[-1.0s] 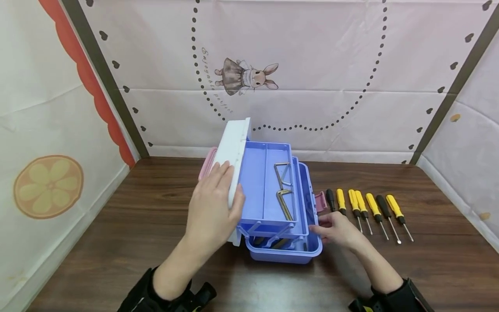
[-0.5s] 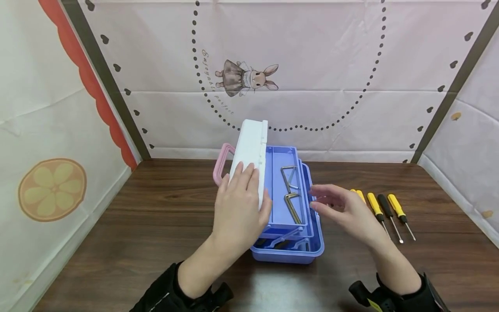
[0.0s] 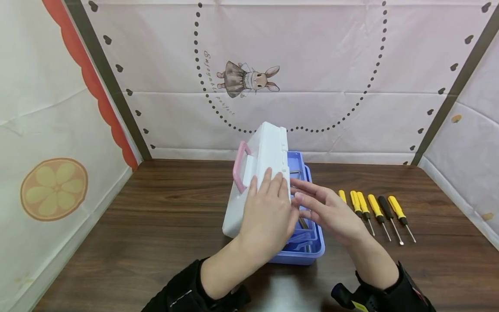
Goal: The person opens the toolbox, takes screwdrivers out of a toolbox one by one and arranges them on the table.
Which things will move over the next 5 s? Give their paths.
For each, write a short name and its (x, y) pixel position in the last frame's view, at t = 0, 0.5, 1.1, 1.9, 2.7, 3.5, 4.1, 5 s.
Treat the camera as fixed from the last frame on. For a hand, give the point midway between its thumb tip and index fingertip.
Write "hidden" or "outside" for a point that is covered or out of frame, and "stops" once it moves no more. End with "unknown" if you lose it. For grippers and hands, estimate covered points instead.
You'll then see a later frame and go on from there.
blue toolbox with white lid and pink handle: (276, 199) (279, 199) (283, 202) (287, 207) stops
left hand: (282, 193) (272, 188) (241, 192) (254, 196) stops
right hand: (283, 186) (295, 193) (305, 208) (307, 224) (322, 191) (309, 193) stops

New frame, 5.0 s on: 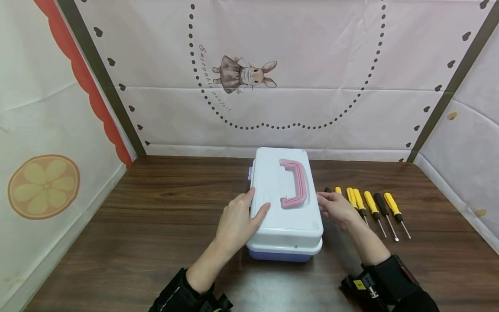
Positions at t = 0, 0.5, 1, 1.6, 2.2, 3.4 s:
blue toolbox with white lid and pink handle: (285, 205) (285, 206) (284, 206) (279, 205) (274, 201) (277, 181)
left hand: (252, 195) (258, 197) (315, 229) (310, 237) (265, 230) (227, 181)
right hand: (304, 193) (307, 179) (291, 155) (290, 162) (304, 177) (296, 182)

